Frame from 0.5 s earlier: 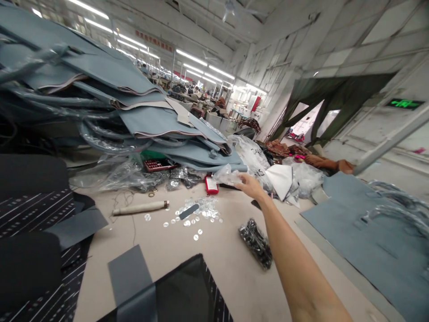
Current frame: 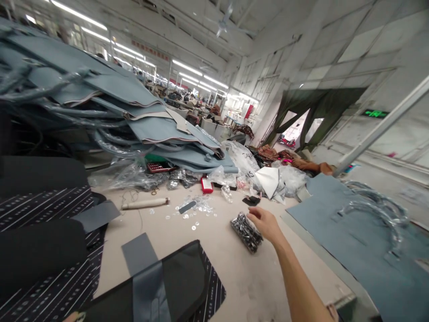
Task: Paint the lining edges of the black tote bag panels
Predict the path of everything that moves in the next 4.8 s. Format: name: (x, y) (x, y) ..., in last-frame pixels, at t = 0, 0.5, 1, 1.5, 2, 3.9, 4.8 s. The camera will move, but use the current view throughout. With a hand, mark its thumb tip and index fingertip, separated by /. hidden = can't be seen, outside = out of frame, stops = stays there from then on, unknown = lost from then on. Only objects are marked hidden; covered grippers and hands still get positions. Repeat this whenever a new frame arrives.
white-wrapped hand tool: (145, 204) (145, 204) (145, 204) (145, 204) (167, 198) (62, 301) (50, 297)
black tote panel with striped lining: (154, 286) (154, 286) (154, 286) (154, 286) (154, 286) outside outside
right hand: (248, 213)/(249, 210) (243, 236)/(245, 223) (243, 236)/(247, 223) (158, 212)/(154, 203) (163, 202)/(165, 198) (37, 297)/(37, 320) (26, 289)/(23, 318)

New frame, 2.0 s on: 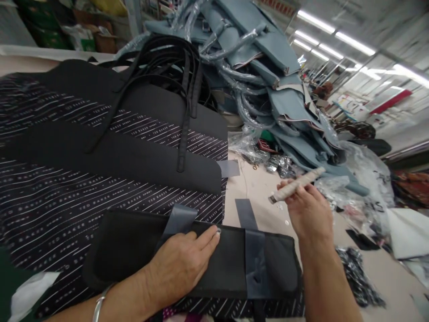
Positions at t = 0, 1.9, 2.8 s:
white-wrapped hand tool: (297, 184) (244, 223) (272, 229)
left hand: (202, 253)/(218, 238) (207, 254)/(216, 241) (203, 253)/(205, 254)
right hand: (293, 186)/(288, 181) (225, 208)/(219, 219) (236, 204)/(230, 219)

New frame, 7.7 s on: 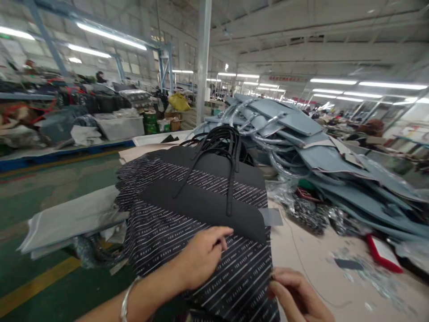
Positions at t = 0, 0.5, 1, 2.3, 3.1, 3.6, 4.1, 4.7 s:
black tote panel with striped lining: hidden (203, 220) (201, 222) (243, 310) (236, 305) outside (270, 295) (265, 292)
left hand: (218, 244)/(231, 229) (197, 201)/(200, 190) (201, 205)/(201, 197) (259, 288)/(260, 289) (259, 294)/(259, 295) outside unknown

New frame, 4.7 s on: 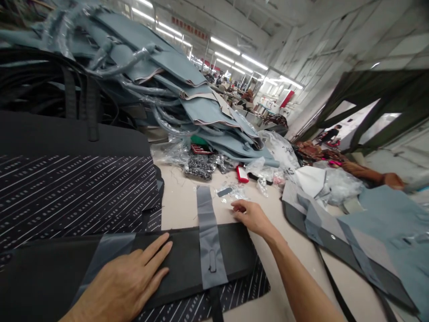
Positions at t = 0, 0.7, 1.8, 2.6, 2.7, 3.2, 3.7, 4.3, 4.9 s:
white-wrapped hand tool: (262, 232) (262, 232) (262, 232) (262, 232) (262, 232) (262, 232) (251, 224) (191, 228) (178, 228)
black tote panel with striped lining: (154, 268) (154, 268) (154, 268) (154, 268) (154, 268) (154, 268) (154, 268) (153, 272) (146, 274)
small silver washer: hidden (228, 206) (168, 233) (169, 237) (170, 237) (165, 235) (168, 237) stops
left hand: (158, 265)/(171, 246) (159, 266)/(172, 248) (162, 269)/(172, 247) (164, 270)/(172, 247) stops
right hand: (239, 214)/(232, 207) (236, 214)/(228, 208) (174, 236)/(170, 228) (174, 238)/(167, 234) (176, 237)/(167, 234) (176, 233)/(161, 236) (250, 225)/(255, 220) (219, 194)/(219, 214) (205, 197)/(207, 214)

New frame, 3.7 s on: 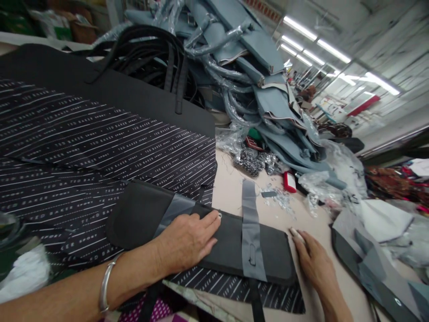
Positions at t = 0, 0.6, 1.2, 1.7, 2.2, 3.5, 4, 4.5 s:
white-wrapped hand tool: (297, 237) (247, 217) (234, 211) (235, 203) (198, 195) hidden outside hidden
black tote panel with striped lining: (204, 237) (205, 238) (200, 237) (203, 239) (201, 237) outside (398, 278) (369, 254)
small silver washer: (219, 215) (219, 215) (219, 215) hidden hidden outside hidden hidden
right hand: (294, 238)/(297, 235) (278, 195)/(273, 215) (264, 193)/(262, 210) (224, 191)/(227, 216) (196, 185)/(204, 207) unknown

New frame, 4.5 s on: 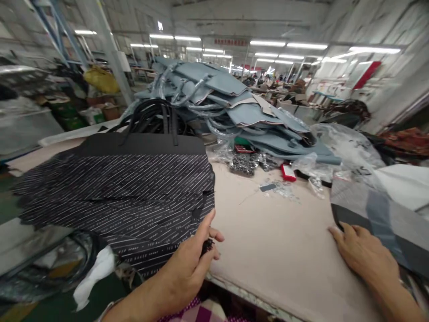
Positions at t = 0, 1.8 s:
left hand: (210, 249)/(214, 213) (147, 147)/(147, 135)

